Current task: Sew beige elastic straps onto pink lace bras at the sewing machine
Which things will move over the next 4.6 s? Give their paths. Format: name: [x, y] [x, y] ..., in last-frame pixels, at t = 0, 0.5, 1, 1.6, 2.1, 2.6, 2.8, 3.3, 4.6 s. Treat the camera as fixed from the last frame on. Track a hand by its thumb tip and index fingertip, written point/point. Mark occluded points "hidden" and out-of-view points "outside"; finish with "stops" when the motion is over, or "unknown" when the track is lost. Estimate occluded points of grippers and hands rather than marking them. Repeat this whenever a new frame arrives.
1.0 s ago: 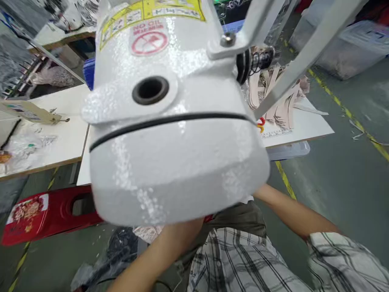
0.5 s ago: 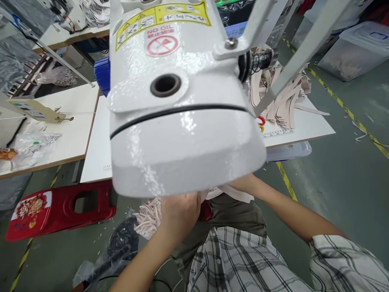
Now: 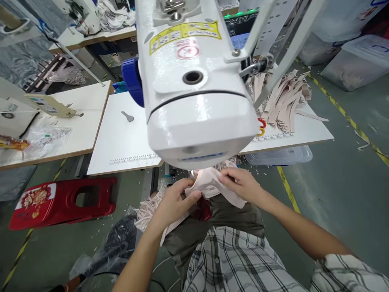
pink lace bra: [207, 183] [178, 222] [198, 211] [213, 210] [218, 211] [206, 215] [203, 213] [202, 214] [222, 211]
red and yellow scissors: [261, 127] [261, 127] [261, 127] [261, 127] [258, 142] [214, 206] [216, 209] [212, 210] [254, 133]
left hand: [202, 189]/[201, 187] [169, 199]/[167, 210] [187, 192]/[191, 196] [195, 191]/[195, 199] [198, 190]/[199, 200] [199, 194]/[201, 199] [195, 193]/[197, 200] [195, 190]/[196, 197] [219, 194]/[216, 208]
right hand: [217, 178]/[222, 185] [176, 186]/[177, 189] [196, 199]/[194, 193] [212, 181]/[204, 180] [254, 143]/[253, 136] [219, 206]/[215, 195] [224, 207]/[217, 198] [216, 211]/[210, 197] [222, 193]/[213, 195]

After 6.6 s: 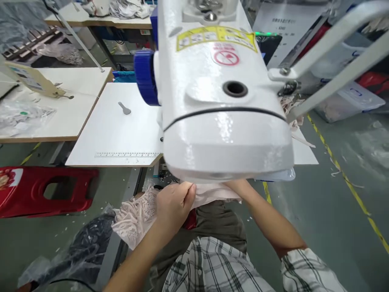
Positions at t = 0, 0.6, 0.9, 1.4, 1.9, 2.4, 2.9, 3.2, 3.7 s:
pink lace bra: [210, 193] [210, 193] [211, 197] [222, 212] [233, 258] [248, 253] [236, 238] [234, 233] [206, 242]
beige elastic strap: hidden hidden hidden hidden hidden hidden hidden [277, 130] [226, 208]
left hand: [192, 184]/[193, 191] [192, 187]/[196, 187] [192, 189]/[195, 185] [209, 219]/[209, 220] outside [249, 239]/[237, 230] [233, 221]/[219, 229] [226, 213]/[216, 220] [212, 219]/[206, 219]

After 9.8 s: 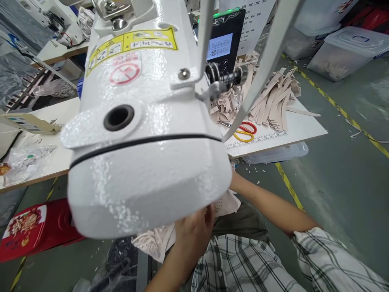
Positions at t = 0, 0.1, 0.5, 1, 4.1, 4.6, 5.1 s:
pink lace bra: [224, 204] [221, 204] [203, 203] [199, 205] [191, 208] [191, 226] [186, 223]
left hand: [206, 199]/[205, 183] [201, 200]/[196, 185] [179, 194]/[182, 187] [178, 198]/[180, 198] unknown

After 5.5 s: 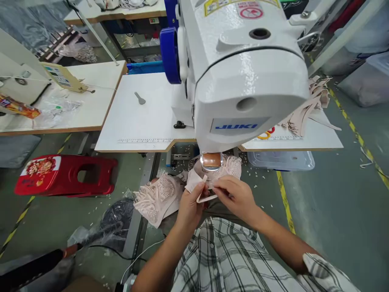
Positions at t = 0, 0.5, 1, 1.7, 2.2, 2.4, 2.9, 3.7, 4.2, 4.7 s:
pink lace bra: [198, 183] [197, 181] [201, 181] [206, 177] [210, 180] [211, 179] [210, 177] [198, 165] [200, 164] [202, 164]
beige elastic strap: [208, 198] [213, 182] [220, 187] [228, 182] [231, 182] [233, 181] [232, 181] [222, 157] [226, 158] [233, 158]
left hand: [204, 182]/[202, 185] [209, 181]/[209, 178] [215, 190]/[216, 185] [214, 183]/[214, 188] [220, 186]/[219, 189] [222, 184]/[220, 188] [224, 179]/[219, 181] [210, 188]/[208, 163] [206, 175]/[215, 163] [212, 174]/[223, 155]
right hand: [216, 187]/[211, 187] [211, 182]/[208, 182] [219, 188]/[218, 192] [225, 184]/[223, 181] [226, 186]/[223, 184] [226, 185]/[226, 188] [224, 182]/[224, 186] [222, 161]/[225, 164] [221, 160]/[224, 164] [225, 155]/[221, 159]

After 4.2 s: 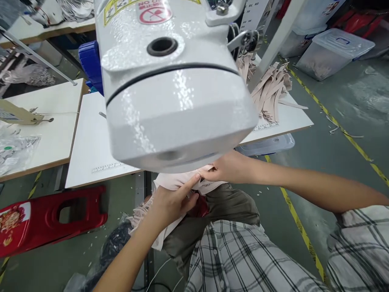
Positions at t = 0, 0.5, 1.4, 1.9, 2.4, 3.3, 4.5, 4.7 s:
pink lace bra: [182, 182] [183, 182] [185, 185] [190, 184] [194, 183] [190, 180] [202, 197] [199, 196]
beige elastic strap: [208, 169] [214, 168] hidden hidden hidden hidden [206, 195] [206, 198]
left hand: [192, 191]/[199, 175] [198, 189]/[203, 168] [197, 185]/[198, 168] [199, 183]/[196, 163] [205, 182]/[199, 163] [208, 189]/[188, 172] [202, 197]/[205, 207] [201, 199]/[204, 210]

